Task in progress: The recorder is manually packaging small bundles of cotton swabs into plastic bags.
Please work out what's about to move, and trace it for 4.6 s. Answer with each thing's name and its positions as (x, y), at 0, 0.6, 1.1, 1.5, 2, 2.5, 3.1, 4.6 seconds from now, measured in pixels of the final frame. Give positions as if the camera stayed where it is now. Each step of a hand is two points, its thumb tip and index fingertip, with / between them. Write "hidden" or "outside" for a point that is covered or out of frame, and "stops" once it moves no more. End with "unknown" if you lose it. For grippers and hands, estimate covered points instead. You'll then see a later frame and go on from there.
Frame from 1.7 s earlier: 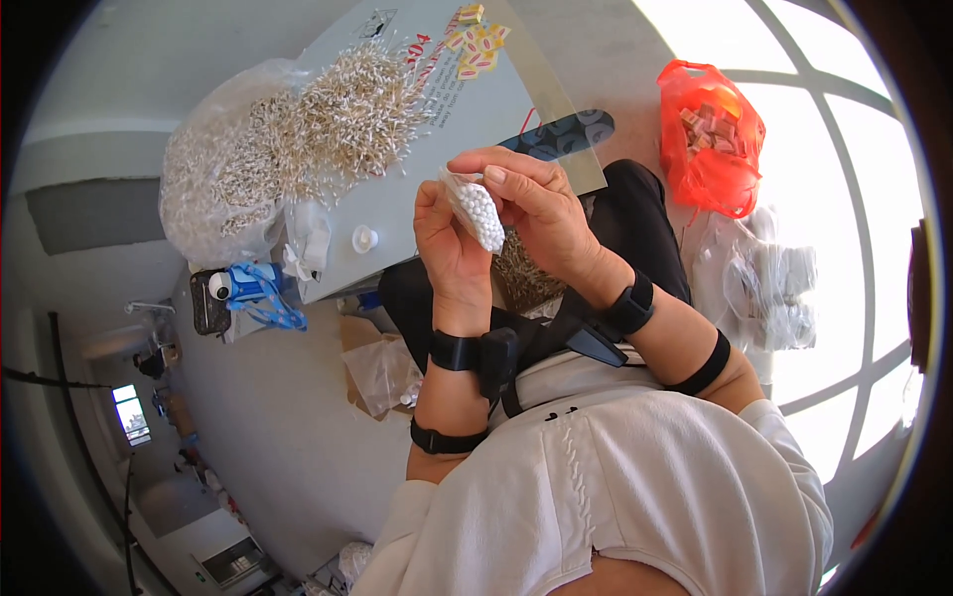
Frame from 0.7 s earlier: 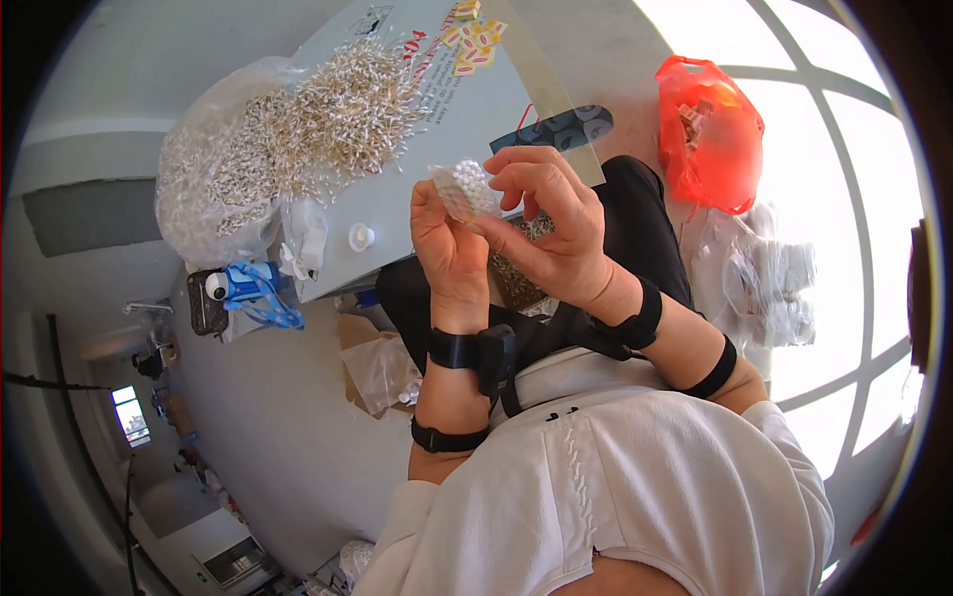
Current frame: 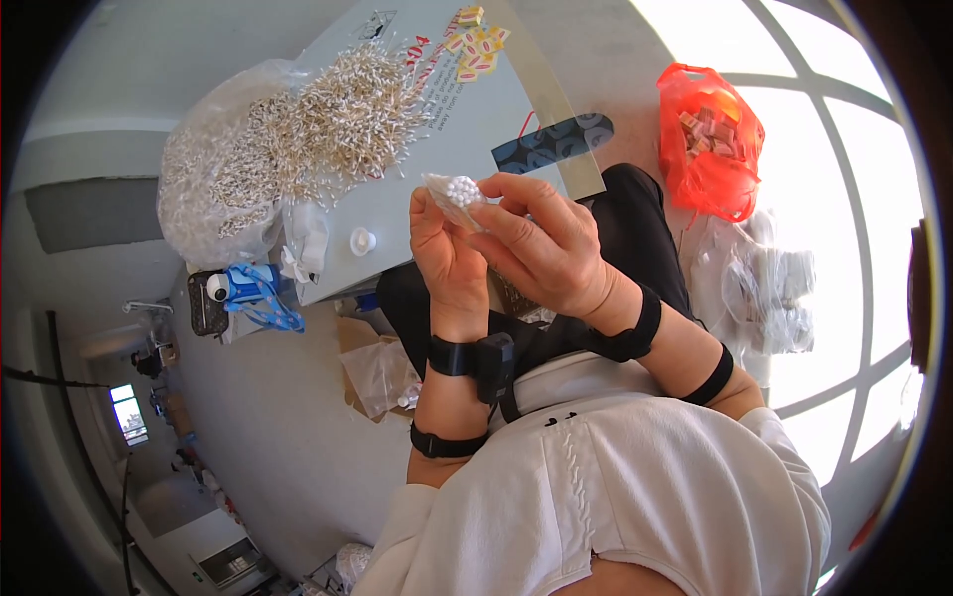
clear packet of cotton swabs with yellow label: (457, 200) (457, 197) (471, 183) (479, 176) (493, 161) (494, 162) (497, 164) (527, 164)
left hand: (428, 197)/(429, 190) (428, 198)/(426, 191) (425, 188)/(428, 187) (431, 190)/(428, 179) (464, 184)/(439, 167) (481, 181)/(442, 159) (493, 179)/(452, 159) (528, 183)/(514, 164)
right hand: (485, 232)/(484, 199) (485, 226)/(486, 196) (496, 203)/(507, 174) (512, 186)/(522, 161) (536, 157)/(533, 143) (534, 155)/(533, 147) (539, 153)/(530, 150) (547, 164)/(511, 159)

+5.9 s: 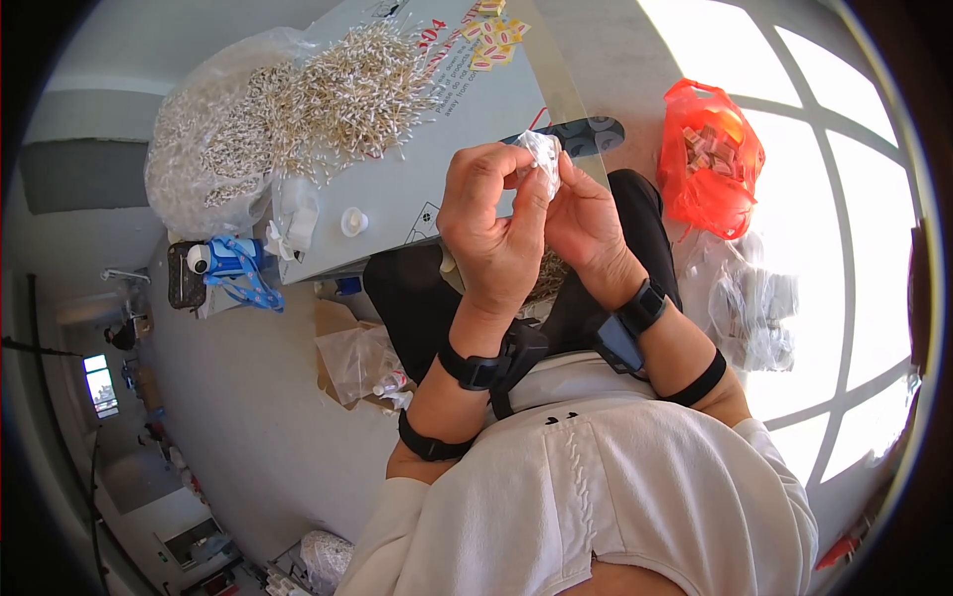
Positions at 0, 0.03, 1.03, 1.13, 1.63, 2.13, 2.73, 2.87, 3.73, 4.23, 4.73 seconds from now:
clear packet of cotton swabs with yellow label: (541, 161) (540, 161) (478, 195) (479, 194) (475, 192) (514, 151) (519, 155) (522, 156) (543, 161) (529, 163) (513, 160)
left hand: (541, 174)/(528, 160) (535, 172)/(523, 159) (458, 178)/(468, 163) (452, 170)/(468, 162) (450, 168)/(462, 161) (458, 162)/(449, 146) (494, 166)/(482, 151) (499, 169)/(488, 151) (521, 166)/(523, 153) (502, 167)/(502, 154) (465, 177)/(464, 170)
right hand: (570, 152)/(533, 143) (568, 150)/(535, 142) (475, 232)/(519, 193) (475, 232)/(519, 193) (482, 221)/(509, 183) (554, 150)/(548, 140) (556, 151)/(543, 144) (557, 151)/(542, 144) (566, 156)/(531, 143) (563, 147)/(538, 140) (558, 145)/(541, 142)

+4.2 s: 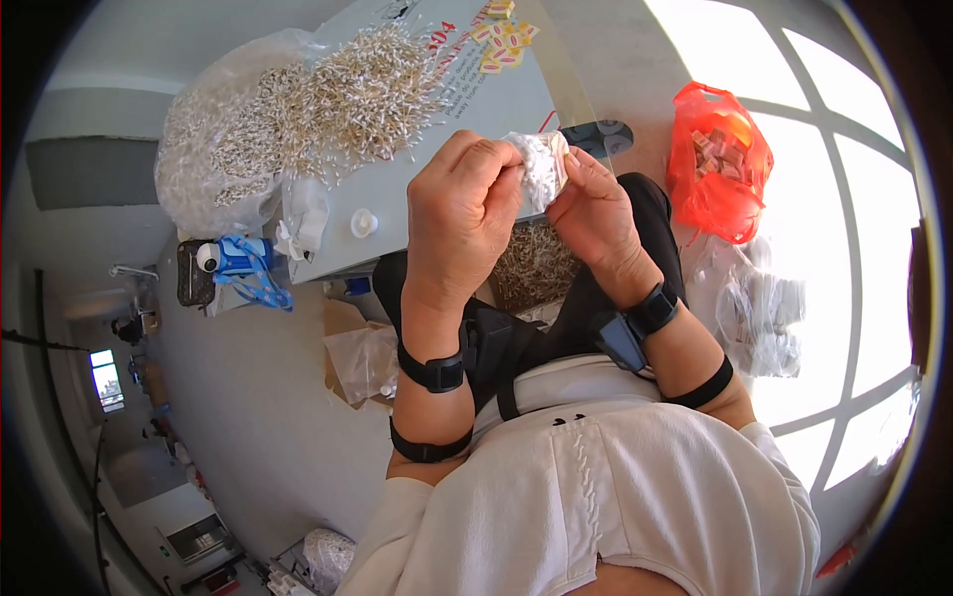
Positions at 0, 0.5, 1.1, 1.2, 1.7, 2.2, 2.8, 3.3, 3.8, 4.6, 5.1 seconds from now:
clear packet of cotton swabs with yellow label: (539, 167) (523, 164) (500, 180) (494, 195) (471, 224) (475, 200) (459, 224) (452, 229) (449, 227) (497, 162) (509, 155)
left hand: (512, 171)/(511, 158) (476, 181)/(474, 174) (450, 174)/(449, 173) (450, 179)/(449, 180) (440, 184)/(436, 195) (409, 191)/(413, 170) (442, 174)/(437, 198) (447, 168)/(447, 197) (440, 175)/(443, 194) (412, 168)/(426, 143) (460, 163)/(451, 142)
right hand: (572, 152)/(548, 144) (567, 149)/(551, 146) (518, 201)/(554, 161) (499, 222)/(550, 174) (462, 276)/(521, 219) (486, 236)/(535, 185) (446, 276)/(514, 230) (445, 281)/(503, 243) (443, 278)/(499, 241) (541, 168)/(544, 157) (557, 153)/(542, 155)

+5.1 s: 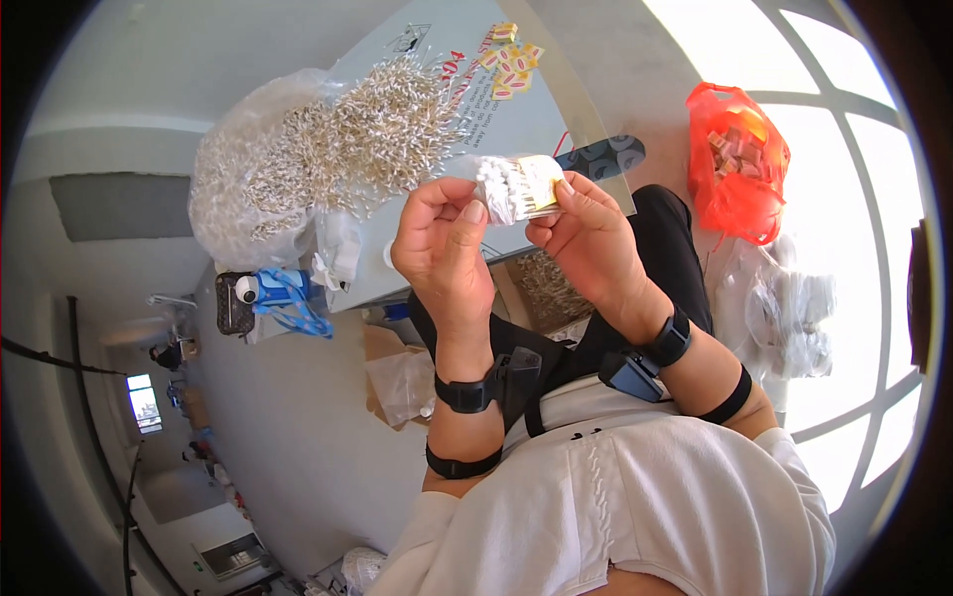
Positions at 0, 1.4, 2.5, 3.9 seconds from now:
clear packet of cotton swabs with yellow label: (517, 188) (543, 193) (539, 189) (477, 255)
left hand: (470, 201)/(460, 182) (517, 208)/(519, 188) (510, 199)/(507, 187) (451, 217)/(453, 222)
right hand: (563, 180)/(550, 183) (574, 182)/(541, 176) (579, 177)/(554, 170) (470, 300)/(516, 260)

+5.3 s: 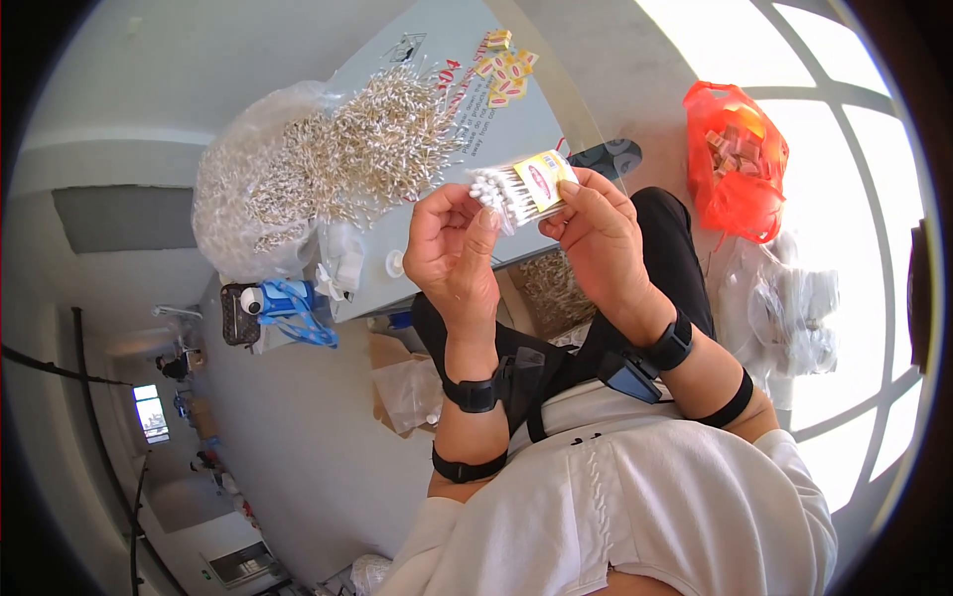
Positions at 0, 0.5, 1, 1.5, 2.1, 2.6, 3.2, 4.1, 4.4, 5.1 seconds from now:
clear packet of cotton swabs with yellow label: (523, 188) (536, 191) (540, 192) (542, 196) (542, 200) (534, 197) (504, 230) (491, 232) (517, 201) (539, 225)
left hand: (482, 214)/(463, 188) (546, 206)/(510, 186) (561, 206)/(524, 192) (563, 213)/(524, 198) (559, 216)/(526, 201) (489, 204)/(487, 198) (488, 211)/(490, 198) (466, 202)/(485, 198) (442, 212)/(453, 189) (522, 218)/(521, 207)
right hand: (567, 180)/(555, 175) (570, 178)/(542, 178) (573, 183)/(531, 178) (581, 187)/(536, 175) (577, 186)/(531, 181) (570, 175)/(548, 172) (486, 262)/(538, 223) (490, 260)/(515, 228) (531, 205)/(553, 192) (551, 196)/(544, 209)

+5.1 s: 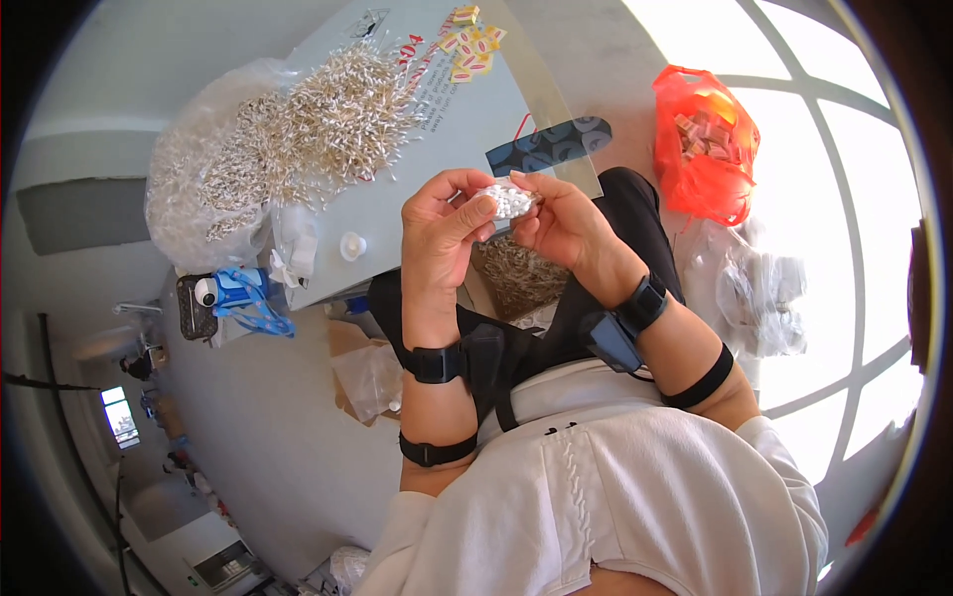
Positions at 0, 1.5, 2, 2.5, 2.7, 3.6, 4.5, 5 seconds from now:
clear packet of cotton swabs with yellow label: (505, 201) (522, 181) (516, 182) (511, 181) (510, 183) (512, 184) (513, 185) (456, 192)
left hand: (488, 193)/(487, 181) (519, 184)/(503, 177) (513, 186)/(504, 181) (507, 178)/(492, 179) (509, 179)/(501, 172) (507, 177)/(503, 168) (482, 171)/(478, 179) (445, 190)/(453, 179)
right hand: (518, 171)/(510, 185) (531, 172)/(536, 171) (530, 182)/(532, 172) (522, 177)/(527, 172) (523, 175)/(532, 171) (517, 177)/(522, 171) (519, 143)/(516, 149) (462, 248)/(453, 170)

